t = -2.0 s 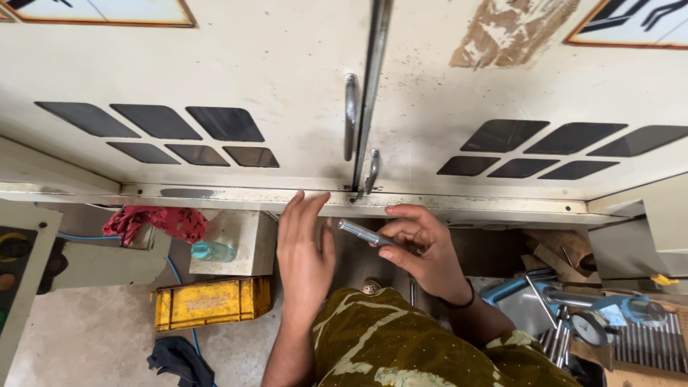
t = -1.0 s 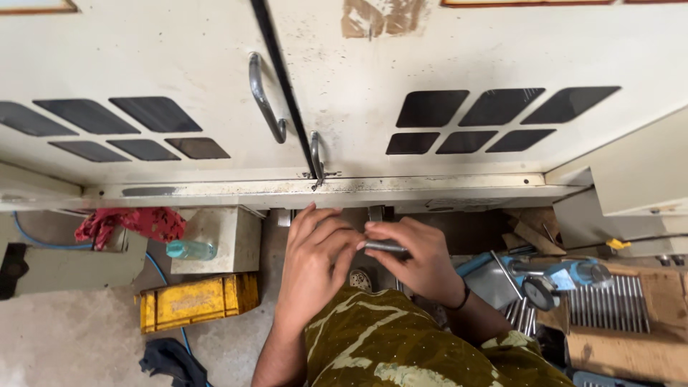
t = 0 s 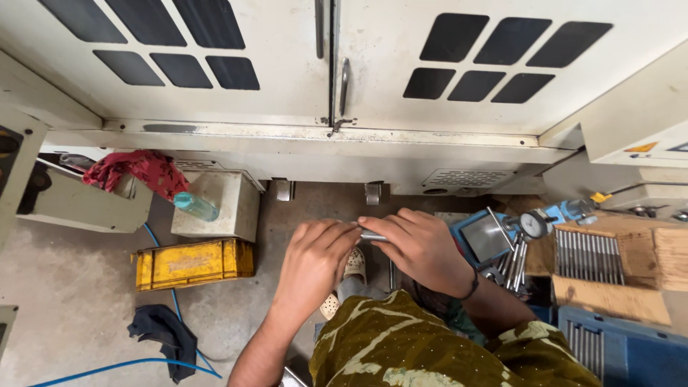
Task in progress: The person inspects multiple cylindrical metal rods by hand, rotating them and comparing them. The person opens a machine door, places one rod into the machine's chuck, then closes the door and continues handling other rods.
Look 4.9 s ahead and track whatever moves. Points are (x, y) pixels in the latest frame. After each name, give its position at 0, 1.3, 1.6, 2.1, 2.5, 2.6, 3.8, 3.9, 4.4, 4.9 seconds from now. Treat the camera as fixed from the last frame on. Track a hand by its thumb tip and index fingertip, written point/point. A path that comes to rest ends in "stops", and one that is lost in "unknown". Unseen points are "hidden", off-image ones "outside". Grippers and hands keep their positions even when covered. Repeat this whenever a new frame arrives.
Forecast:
machined steel rod: (374, 235) (381, 313) (379, 324) (414, 343) (408, 342) (407, 342) (380, 341) (380, 334) (372, 298) (352, 262)
left hand: (353, 249)/(358, 230) (324, 258)/(300, 231) (376, 330)/(339, 308) (395, 344)/(360, 318) (392, 348)/(358, 320) (390, 348)/(356, 321) (380, 336)/(347, 326) (363, 334)/(331, 317) (296, 254)/(249, 232) (356, 278)/(355, 261)
right hand: (375, 245)/(363, 218) (396, 306)/(408, 318) (400, 328)/(400, 330) (424, 352)/(424, 330) (421, 352)/(418, 331) (419, 353)/(417, 332) (394, 345)/(400, 349) (391, 337)/(396, 342) (372, 307)/(379, 303) (368, 267)/(364, 249)

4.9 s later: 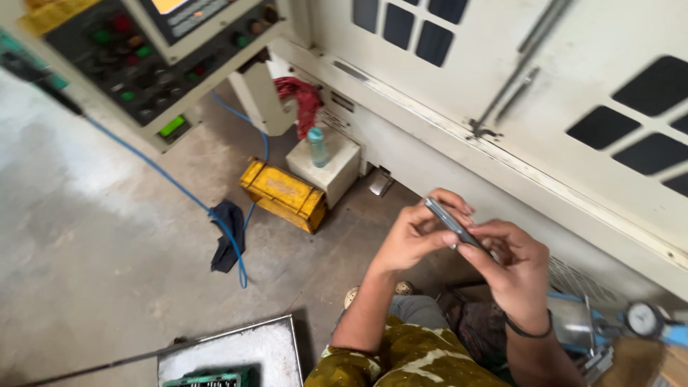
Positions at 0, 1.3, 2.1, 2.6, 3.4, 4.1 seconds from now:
machined steel rod: (459, 229) (501, 326) (503, 338) (481, 338) (467, 357) outside
left hand: (458, 240)/(466, 225) (493, 316)/(493, 308) (483, 307)/(484, 320) (468, 330)/(472, 326) (455, 342)/(458, 340) (462, 311)/(461, 313)
right hand: (466, 247)/(473, 229) (503, 343)/(513, 337) (508, 344)/(508, 335) (488, 350)/(482, 340) (462, 360)/(461, 354) outside

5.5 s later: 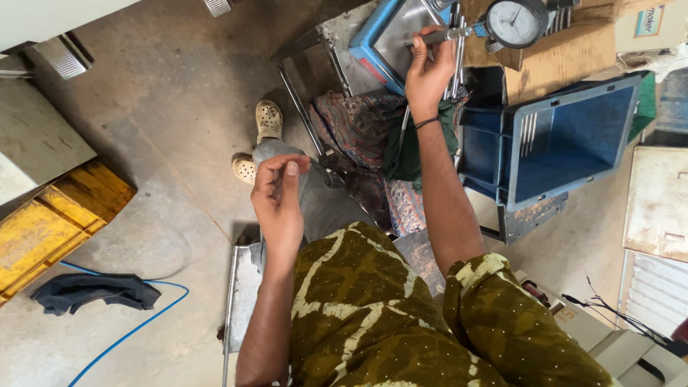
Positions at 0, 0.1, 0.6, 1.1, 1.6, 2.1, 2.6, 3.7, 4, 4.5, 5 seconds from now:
machined steel rod: (439, 37) (439, 36) (438, 33) (417, 64) (442, 93) (440, 85) (429, 103) (401, 149) (391, 150) (390, 161) (412, 187)
dark flat snap gauge: hidden hidden hidden hidden hidden hidden hidden (359, 156) (354, 160) (369, 143) (393, 147)
left hand: (292, 165)/(296, 160) (292, 165)/(296, 160) (292, 164)/(298, 159) (287, 157)/(292, 151) (328, 123)/(335, 116) (386, 100)/(388, 99) (376, 93)/(379, 107) (336, 122)/(363, 136) (332, 120)/(361, 137) (354, 110)/(364, 135) (389, 113)/(383, 131)
right hand: (415, 30)/(423, 24) (416, 26)/(422, 21) (415, 25)/(419, 21) (403, 61)/(406, 58) (425, 88)/(440, 91) (424, 89)/(437, 89) (421, 119)/(415, 132) (410, 147)/(387, 141) (406, 148)/(379, 142) (382, 186)/(378, 163) (397, 193)/(407, 184)

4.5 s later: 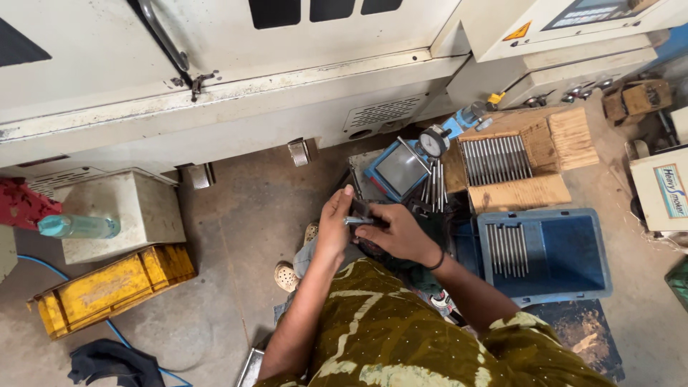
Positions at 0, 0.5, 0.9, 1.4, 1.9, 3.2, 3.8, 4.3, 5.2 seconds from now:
machined steel rod: (368, 221) (389, 252) (430, 201) (428, 199) (414, 198) (357, 236) (357, 234) (371, 262) (456, 162)
dark flat snap gauge: (357, 211) (379, 225) (330, 202) (352, 197) (368, 214) (349, 223) (355, 223) (337, 224) (334, 243)
grey notched snap gauge: hidden hidden hidden hidden (394, 223) (354, 245) (355, 245) (337, 236) (331, 253)
left hand: (348, 188)/(355, 206) (375, 200)/(373, 215) (310, 189)/(320, 190) (334, 194)/(340, 186) (367, 192)/(372, 211) (348, 196)/(355, 214) (351, 198)/(358, 217) (333, 196)/(341, 215) (331, 211)/(337, 230)
right hand: (358, 233)/(363, 226) (375, 251)/(388, 253) (420, 198)/(431, 200) (415, 199)/(428, 198) (396, 210)/(409, 215) (365, 244)/(369, 236) (355, 260)/(370, 236) (359, 256)/(379, 265) (450, 164)/(448, 162)

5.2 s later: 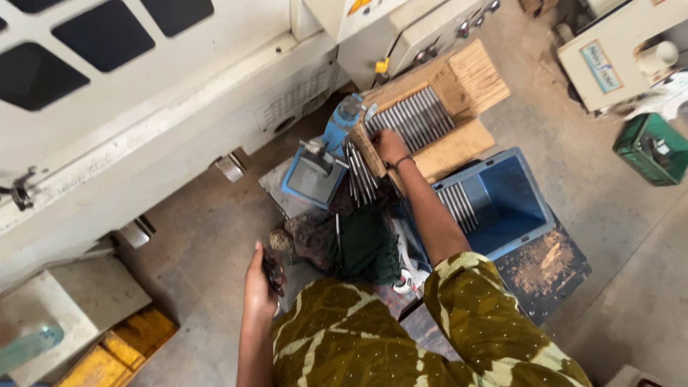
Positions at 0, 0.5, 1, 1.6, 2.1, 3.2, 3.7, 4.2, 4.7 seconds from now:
machined steel rod: (338, 229) (338, 229) (342, 219) (379, 219) (299, 232) outside outside (219, 298) (325, 195)
dark flat snap gauge: (273, 274) (269, 265) (267, 265) (338, 231) hidden hidden hidden hidden hidden
grey notched snap gauge: (275, 285) (274, 274) (275, 272) (344, 233) hidden hidden hidden hidden hidden
left hand: (258, 243)/(272, 259) (250, 242)/(265, 253) (243, 238)/(266, 251) (336, 216)/(331, 208) (322, 215)/(324, 207) (178, 384)/(126, 378) (182, 375)/(136, 376) (201, 293)/(199, 280) (270, 253)/(260, 237)
right hand: (369, 138)/(367, 136) (397, 147)/(394, 150) (332, 218)/(345, 220) (371, 197)/(368, 192) (315, 248)/(303, 242) outside (182, 380)/outside (245, 286)/(237, 256) (322, 181)/(323, 176)

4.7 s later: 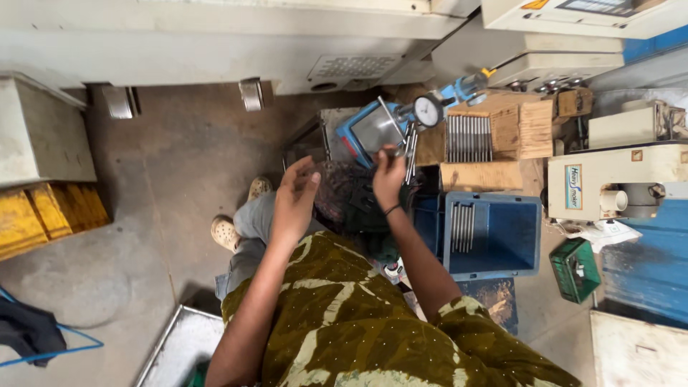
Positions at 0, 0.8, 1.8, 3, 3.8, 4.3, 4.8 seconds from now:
machined steel rod: (389, 154) (385, 143) (394, 128) (394, 129) (369, 204) (359, 186) (360, 187)
grey notched snap gauge: hidden (361, 199) (361, 199) (361, 199) (365, 216) (351, 190) (302, 199)
left hand: (316, 179)/(309, 161) (340, 185)/(345, 177) (318, 173)/(328, 169) (319, 174)/(329, 169) (332, 173)/(342, 171) (351, 184)/(351, 184) (291, 165)/(298, 184)
right hand: (381, 144)/(383, 140) (375, 139)/(379, 135) (387, 125)/(391, 118) (384, 126)/(389, 119) (355, 211)/(371, 197) (344, 201)/(351, 204) (370, 185)/(359, 179)

